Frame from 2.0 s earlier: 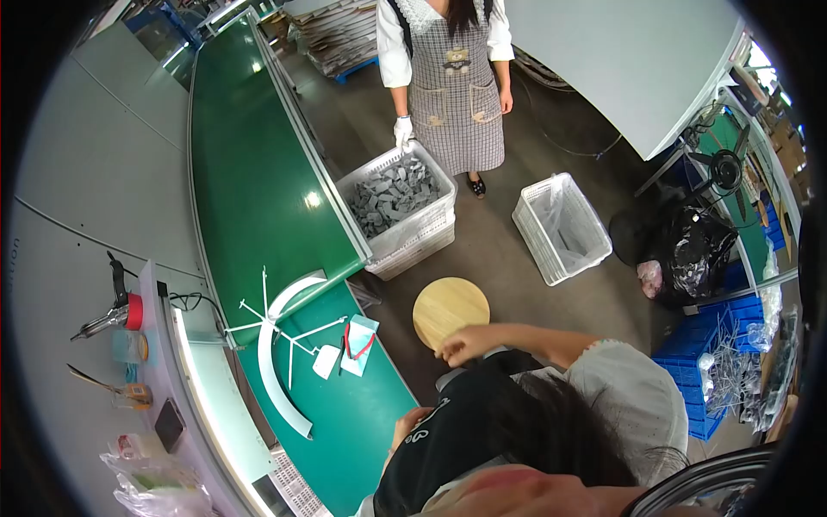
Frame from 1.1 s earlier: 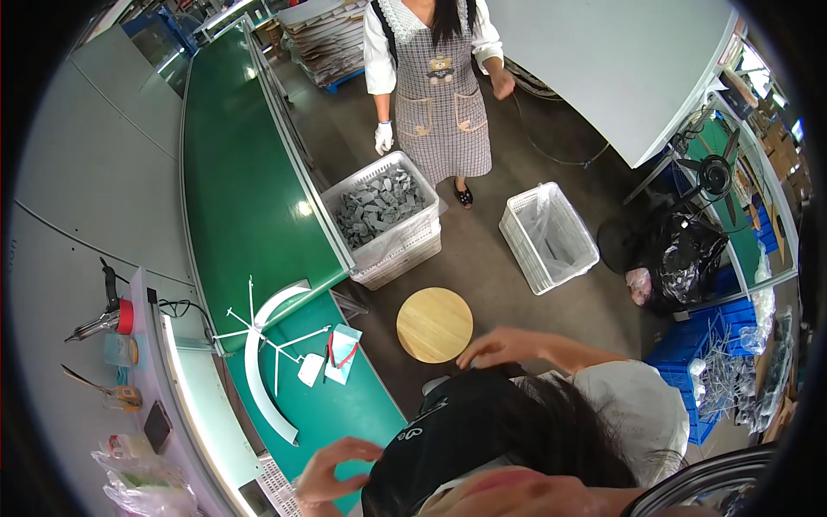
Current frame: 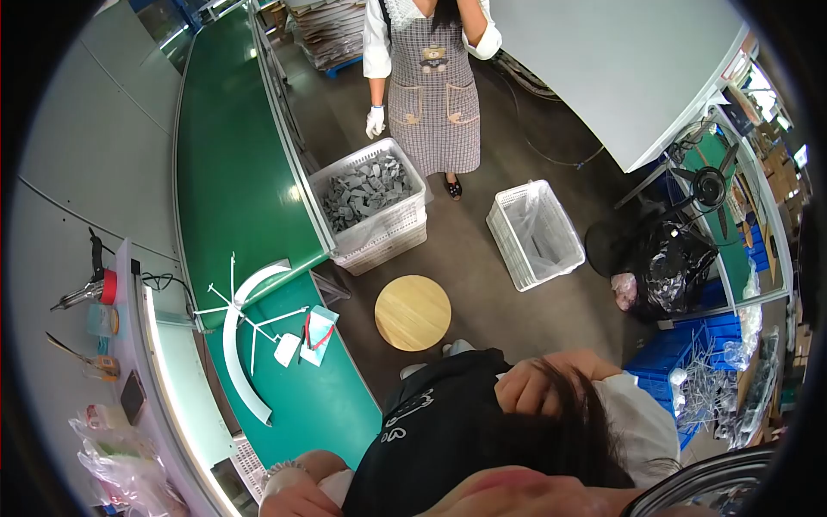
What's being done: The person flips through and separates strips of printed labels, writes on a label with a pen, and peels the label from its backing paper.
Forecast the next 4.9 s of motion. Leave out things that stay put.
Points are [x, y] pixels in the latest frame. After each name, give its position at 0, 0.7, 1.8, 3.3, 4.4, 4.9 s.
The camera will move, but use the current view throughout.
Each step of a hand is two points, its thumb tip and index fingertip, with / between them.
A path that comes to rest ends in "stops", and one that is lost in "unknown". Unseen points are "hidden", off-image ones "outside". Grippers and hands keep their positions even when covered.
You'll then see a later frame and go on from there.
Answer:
left hand: outside [409, 470]/[449, 439] [578, 436]/[596, 432] [385, 428]/[389, 411] [318, 437]/[319, 428] [319, 422]/[326, 422]
right hand: [579, 427]/[564, 419] [553, 372]/[539, 384] [641, 488]/[631, 468] [328, 369]/[321, 370] [214, 406]/[218, 408] [327, 412]/[327, 414]

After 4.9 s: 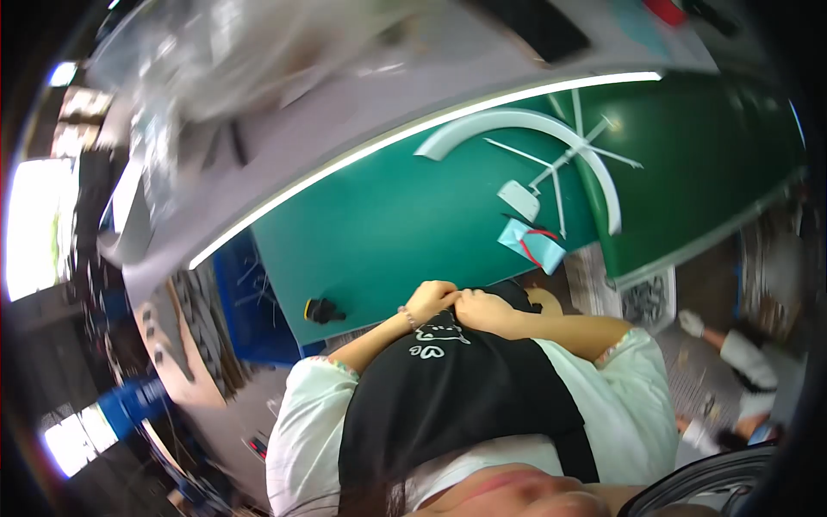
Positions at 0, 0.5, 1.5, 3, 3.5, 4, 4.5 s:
black marker pen: [238, 142] [238, 142] [503, 199] outside outside outside [591, 2]
translucent blue backing sheet: [640, 28] [640, 28] [640, 28] [640, 28] [640, 28] [640, 28] outside
left hand: [457, 294]/[454, 296] [356, 300]/[361, 294] [508, 300]/[514, 271] [567, 58]/[593, 23] [548, 66]/[577, 28] [576, 121]/[613, 89] [569, 229]/[608, 203]
right hand: [472, 310]/[469, 308] [459, 330]/[460, 331] [498, 221]/[526, 201] outside outside outside [576, 10]/outside

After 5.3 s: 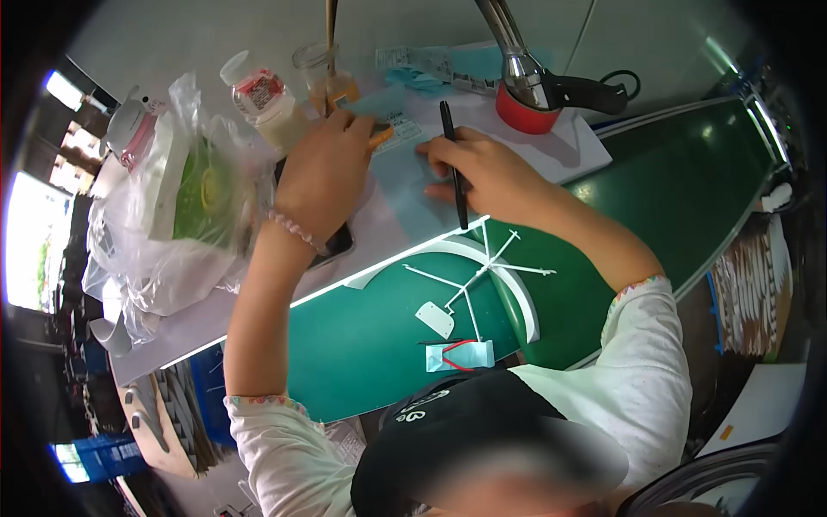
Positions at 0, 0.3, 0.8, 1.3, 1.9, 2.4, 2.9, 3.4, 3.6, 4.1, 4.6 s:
black marker pen: [454, 164] [630, 158] [522, 29] [511, 5] outside hidden [604, 208] [286, 376] [270, 397] [332, 449] [352, 479]
bundle of blue-backed label sheets: [439, 69] [439, 69] [463, 60] [456, 38] outside [685, 24] [396, 299] [297, 356] [304, 372] [335, 385] [318, 409]
round orange jar lid: [376, 136] [408, 146] [418, 149] [418, 149] [418, 149] [418, 149] hidden hidden hidden hidden hidden
translucent blue backing sheet: [403, 168] [425, 180] [425, 180] [425, 180] [425, 180] [425, 180] hidden hidden hidden hidden hidden
left hand: [373, 156]/[372, 124] [412, 166]/[395, 114] [476, 93]/[476, 69] [474, 102]/[478, 85] [471, 91]/[473, 67] unknown
right hand: [439, 192]/[440, 165] [571, 159]/[583, 135] [525, 57]/[520, 35] [505, 33]/[508, 7] outside unknown

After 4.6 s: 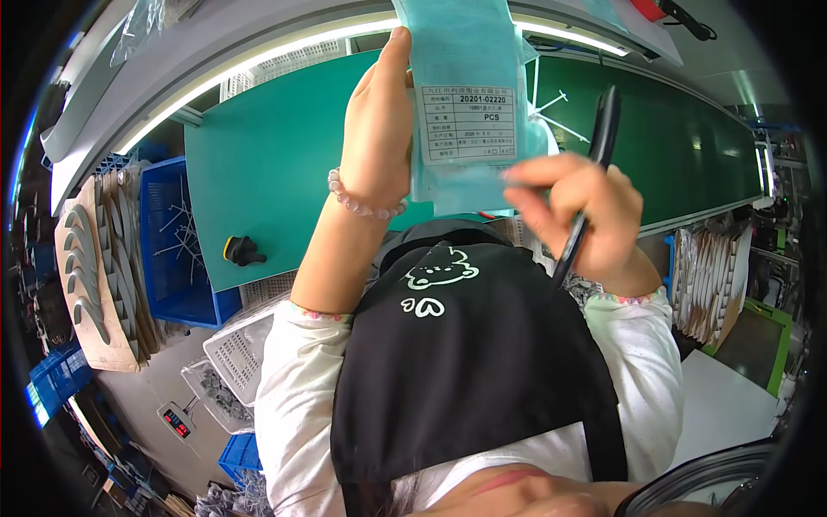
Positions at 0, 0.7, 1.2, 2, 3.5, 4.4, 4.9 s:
black marker pen: [588, 187] [697, 106] [757, 115] [703, 152] [612, 178] [643, 231] [643, 289]
bundle of blue-backed label sheets: [465, 116] [489, 174] [481, 153] [489, 148] [497, 151] [446, 123] [416, 123]
short blue-backed label strip: hidden [560, 80] [637, 56] [619, 130] [498, 176] [526, 171] [538, 204]
left hand: [399, 36]/[449, 50] [485, 212]/[473, 81] [480, 207]/[469, 82] [487, 208]/[467, 89] [445, 100]/[492, 112] [380, 72]/[421, 64] [306, 76]/[360, 53]
right hand: [512, 195]/[558, 203] [666, 48]/[700, 92] [736, 65]/[755, 93] [642, 98]/[699, 123] [537, 159]/[569, 178] [570, 206]/[591, 217] [592, 244]/[616, 274]

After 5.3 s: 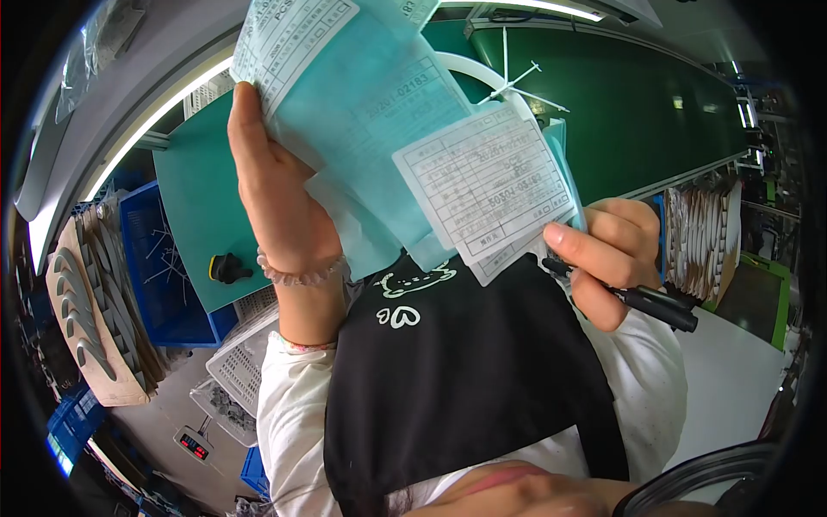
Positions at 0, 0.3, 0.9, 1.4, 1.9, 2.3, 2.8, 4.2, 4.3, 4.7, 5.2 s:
black marker pen: [624, 292] [624, 237] [683, 184] [635, 157] [548, 150] [503, 162] [562, 115] [580, 118] [589, 122] [514, 133] [557, 123]
bundle of blue-backed label sheets: [362, 123] [371, 133] [382, 134] [374, 129] [344, 145] [302, 164] [389, 189] [373, 148] [377, 148] [390, 188] [371, 164]
short blue-backed label strip: [491, 185] [486, 163] [610, 169] [563, 151] [493, 215] [464, 224] [512, 161] [504, 109] [511, 93] [465, 160] [514, 195]
left hand: [239, 111]/[257, 80] [246, 96]/[284, 68] [244, 103]/[286, 71] [249, 116]/[278, 74] [225, 117]/[278, 100] [192, 182]/[265, 176] [316, 261]/[320, 263] [381, 132]/[385, 129] [388, 131]/[388, 133] [400, 152]/[408, 144] [347, 149]/[370, 127]
right hand: [565, 243]/[587, 278] [558, 208]/[578, 225] [669, 136]/[656, 129] [574, 132]/[627, 118] [487, 200]/[535, 156] [457, 193]/[491, 170] [500, 107]/[551, 116] [520, 78]/[561, 94] [528, 84]/[565, 105] [437, 143]/[487, 134] [489, 134]/[546, 128]

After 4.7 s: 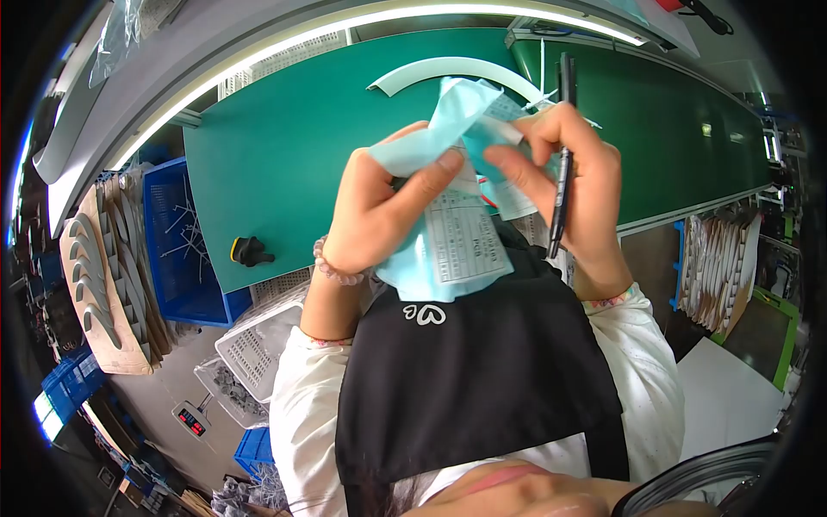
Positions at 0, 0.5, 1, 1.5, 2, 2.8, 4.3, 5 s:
black marker pen: [565, 155] [605, 150] [615, 145] [556, 154] [708, 151] [726, 127] [747, 107] [738, 109]
bundle of blue-backed label sheets: [446, 194] [430, 168] [446, 169] [463, 137] outside outside outside outside
short blue-backed label strip: [517, 174] [559, 213] [576, 224] [538, 99] [663, 113] [701, 104] [733, 55] [711, 60]
left hand: [458, 160]/[464, 153] [406, 150]/[428, 131] [409, 142]/[432, 128] [495, 155]/[471, 104] outside outside unknown
right hand: [492, 155]/[540, 153] [542, 153]/[594, 154] [560, 153]/[607, 149] [490, 168]/[532, 157] [680, 121]/[700, 142] [711, 107]/[720, 121] [733, 90]/[729, 69] [724, 86]/[723, 93]

